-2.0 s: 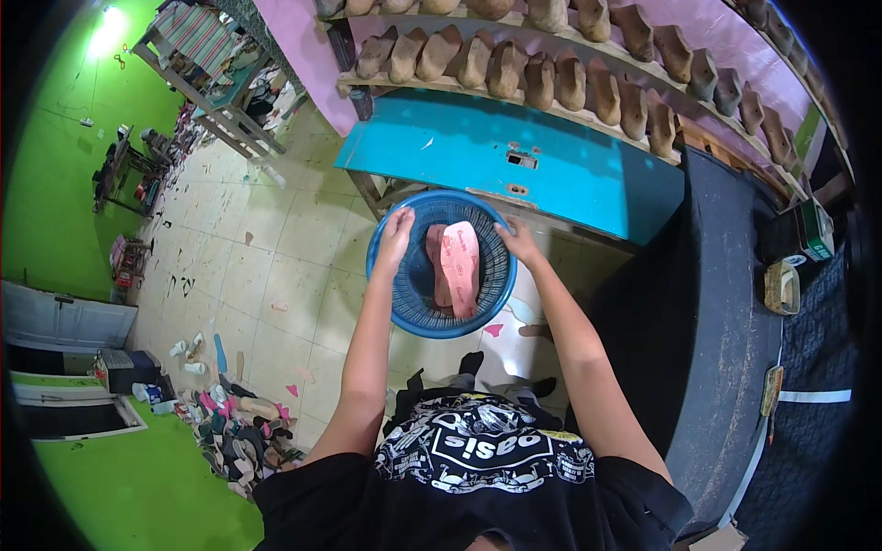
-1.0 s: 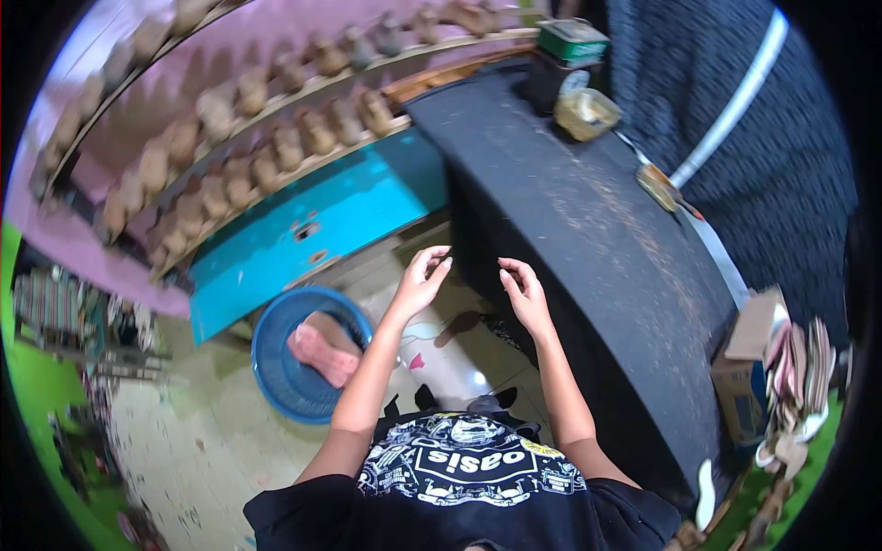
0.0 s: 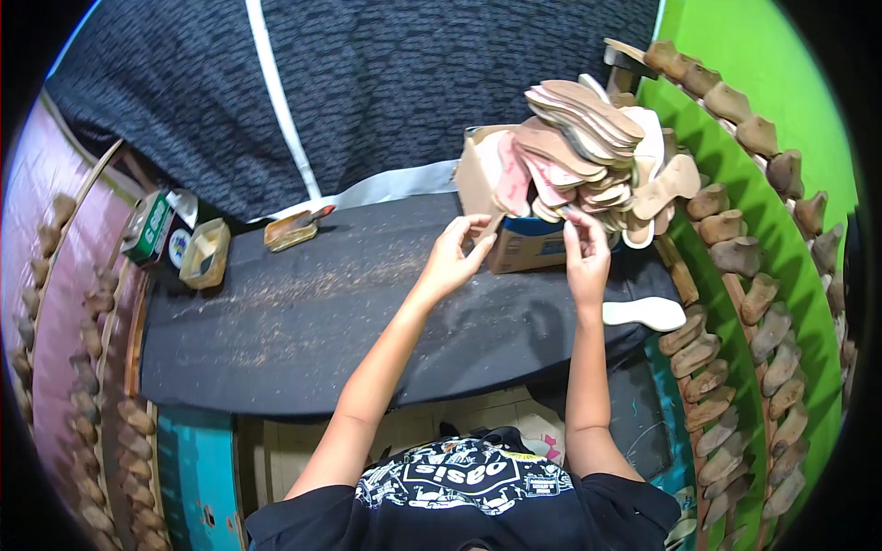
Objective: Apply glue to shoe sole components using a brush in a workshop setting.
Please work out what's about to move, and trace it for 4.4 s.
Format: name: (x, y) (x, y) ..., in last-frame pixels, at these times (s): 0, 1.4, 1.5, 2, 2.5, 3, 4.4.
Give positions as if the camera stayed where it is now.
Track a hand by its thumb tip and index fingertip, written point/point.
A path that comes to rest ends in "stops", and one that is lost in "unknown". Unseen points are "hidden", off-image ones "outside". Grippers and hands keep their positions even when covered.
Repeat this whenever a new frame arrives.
brown shoe sole: (593, 106) (591, 100) (589, 97) (588, 105) (520, 118) (345, 267) (311, 311)
left hand: (490, 241)/(487, 222) (575, 126)/(576, 122) (555, 116)/(565, 120) (516, 101)/(557, 109) (430, 120)/(481, 109) (257, 276)/(294, 257) (237, 320)/(264, 305)
right hand: (569, 227)/(571, 215) (619, 130)/(645, 108) (615, 129)/(640, 104) (613, 142)/(637, 113) (572, 177)/(605, 139) (412, 288)/(412, 239) (332, 206)/(331, 205)

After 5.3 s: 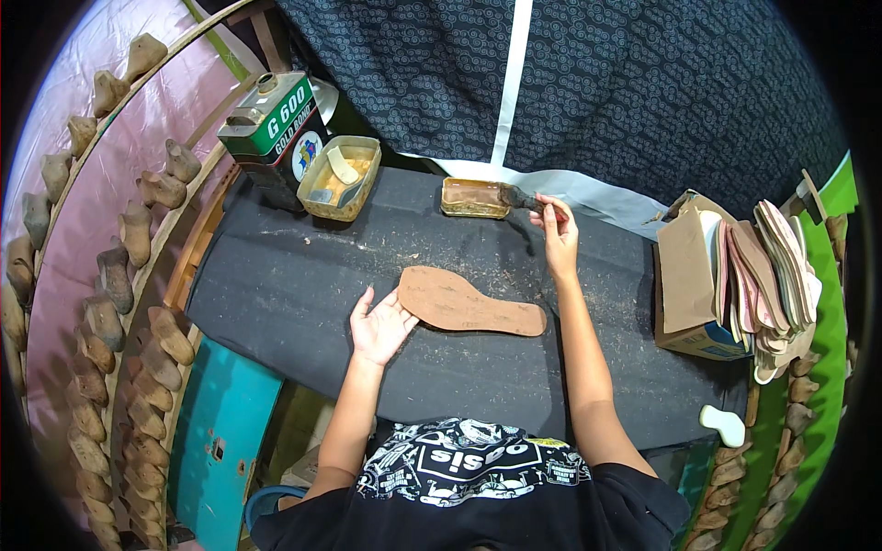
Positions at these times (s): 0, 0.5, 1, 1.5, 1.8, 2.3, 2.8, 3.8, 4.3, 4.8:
glue brush with red-tipped handle: (525, 201) (543, 202) (502, 285) (468, 316) (470, 316) (472, 317) (480, 320) (503, 318) (538, 315) (485, 312)
right hand: (550, 207)/(543, 196) (581, 208)/(570, 201) (558, 280)/(544, 278) (520, 312)/(508, 310) (520, 314)/(507, 310) (522, 314)/(508, 311) (530, 312)/(518, 313) (554, 307)/(539, 308) (589, 300)/(575, 299) (536, 299)/(520, 300)

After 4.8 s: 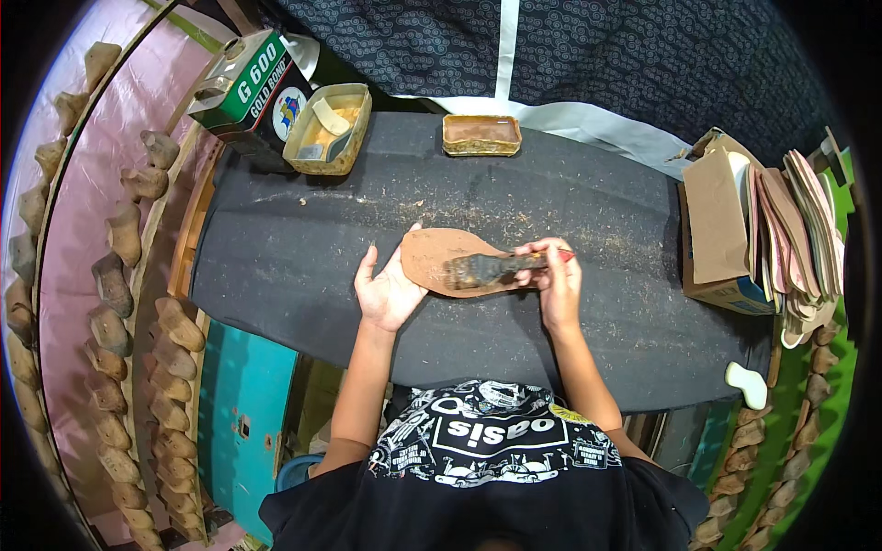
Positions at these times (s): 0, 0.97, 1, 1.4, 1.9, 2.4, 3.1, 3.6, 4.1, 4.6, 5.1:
brown shoe sole: (466, 251) (472, 265) (472, 265) (471, 268) (469, 271) (467, 274) (472, 272) (478, 264) (474, 263) stops
glue brush with red-tipped handle: (499, 266) (549, 261) (555, 260) (481, 258) (551, 252) (518, 255) (499, 240) (580, 234) (510, 112) (524, 114) (556, 247)
right hand: (556, 246)/(538, 247) (599, 238)/(586, 241) (607, 238)/(594, 242) (538, 243)/(523, 244) (606, 240)/(593, 240) (572, 243)/(557, 242) (550, 228)/(535, 227) (631, 218)/(617, 219) (523, 77)/(525, 92) (555, 90)/(549, 101) (614, 230)/(599, 229)

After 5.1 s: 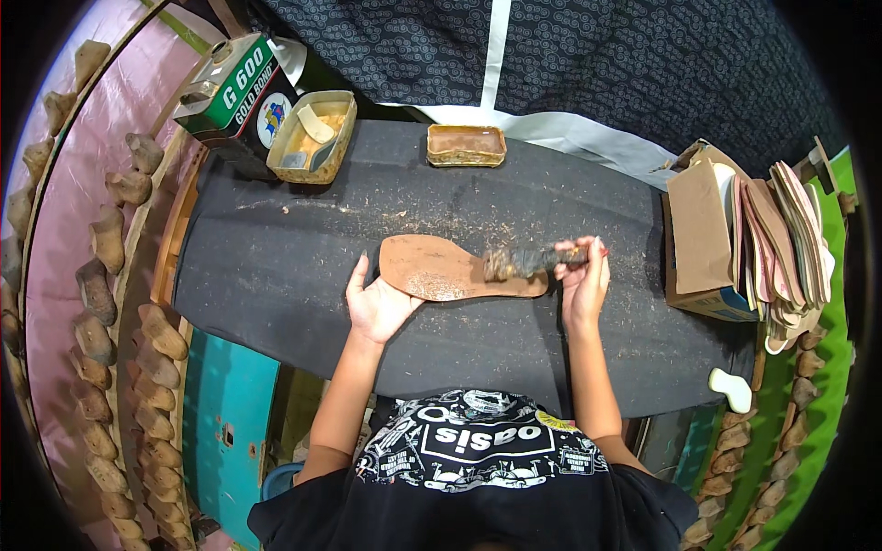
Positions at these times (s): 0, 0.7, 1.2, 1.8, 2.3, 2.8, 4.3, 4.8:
glue brush with red-tipped handle: (540, 259) (542, 277) (526, 280) (551, 279) (562, 278) (590, 280) (569, 263) (585, 269)
right hand: (599, 242)/(584, 241) (599, 260)/(583, 259) (583, 263)/(566, 262) (610, 263)/(585, 261) (621, 267)/(597, 263) (647, 270)/(623, 264) (629, 263)/(603, 260) (641, 264)/(617, 263)

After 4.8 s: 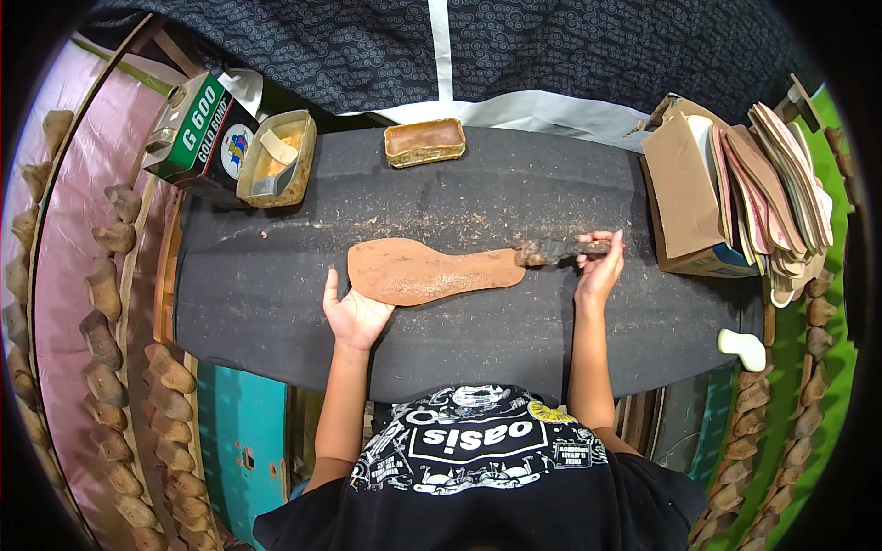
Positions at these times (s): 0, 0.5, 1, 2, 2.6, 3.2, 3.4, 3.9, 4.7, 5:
brown shoe sole: hidden hidden (432, 272) hidden (432, 271) (421, 264) (419, 263) (408, 262) (370, 466) (369, 513)
glue brush with red-tipped handle: (562, 248) (533, 249) (537, 253) (472, 252) (498, 136) (465, 132) stops
right hand: (624, 234)/(599, 236) (596, 232)/(570, 235) (601, 236)/(575, 240) (537, 235)/(511, 238) (559, 128)/(533, 134) (504, 116)/(496, 121) (505, 121)/(497, 124) (512, 203)/(496, 212) (433, 397)/(421, 417) (402, 460)/(409, 476)

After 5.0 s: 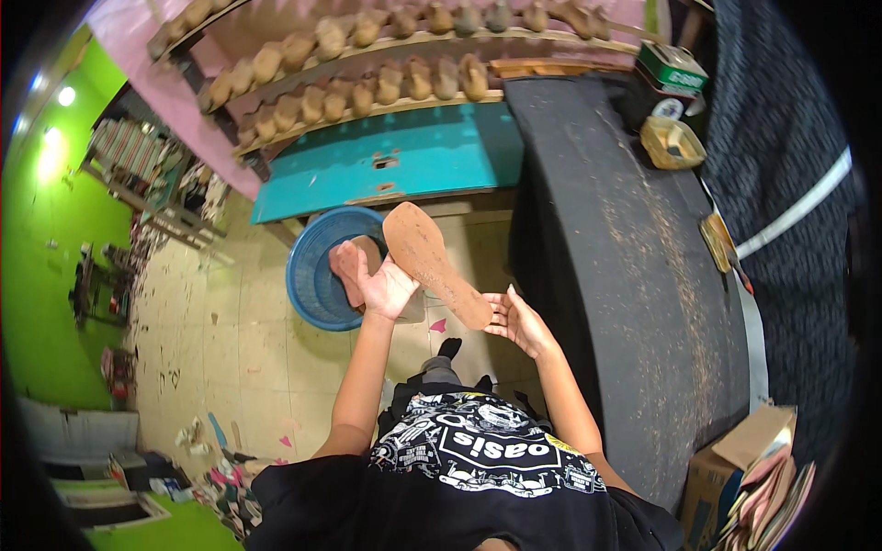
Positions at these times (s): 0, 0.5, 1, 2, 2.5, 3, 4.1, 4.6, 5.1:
brown shoe sole: (434, 267) (353, 257) (358, 259) hidden hidden hidden hidden hidden hidden
pink insole with red lettering: hidden hidden hidden hidden hidden hidden (782, 500) (715, 332) (663, 281)
left hand: (360, 248)/(405, 235) (291, 248)/(328, 231) (300, 248)/(310, 259) (632, 282)/(642, 296) (744, 436)/(739, 448) unknown
right hand: (512, 287)/(483, 301) (407, 269)/(395, 285) (426, 272)/(429, 284) (653, 400)/(639, 379) (693, 546)/(698, 532) unknown

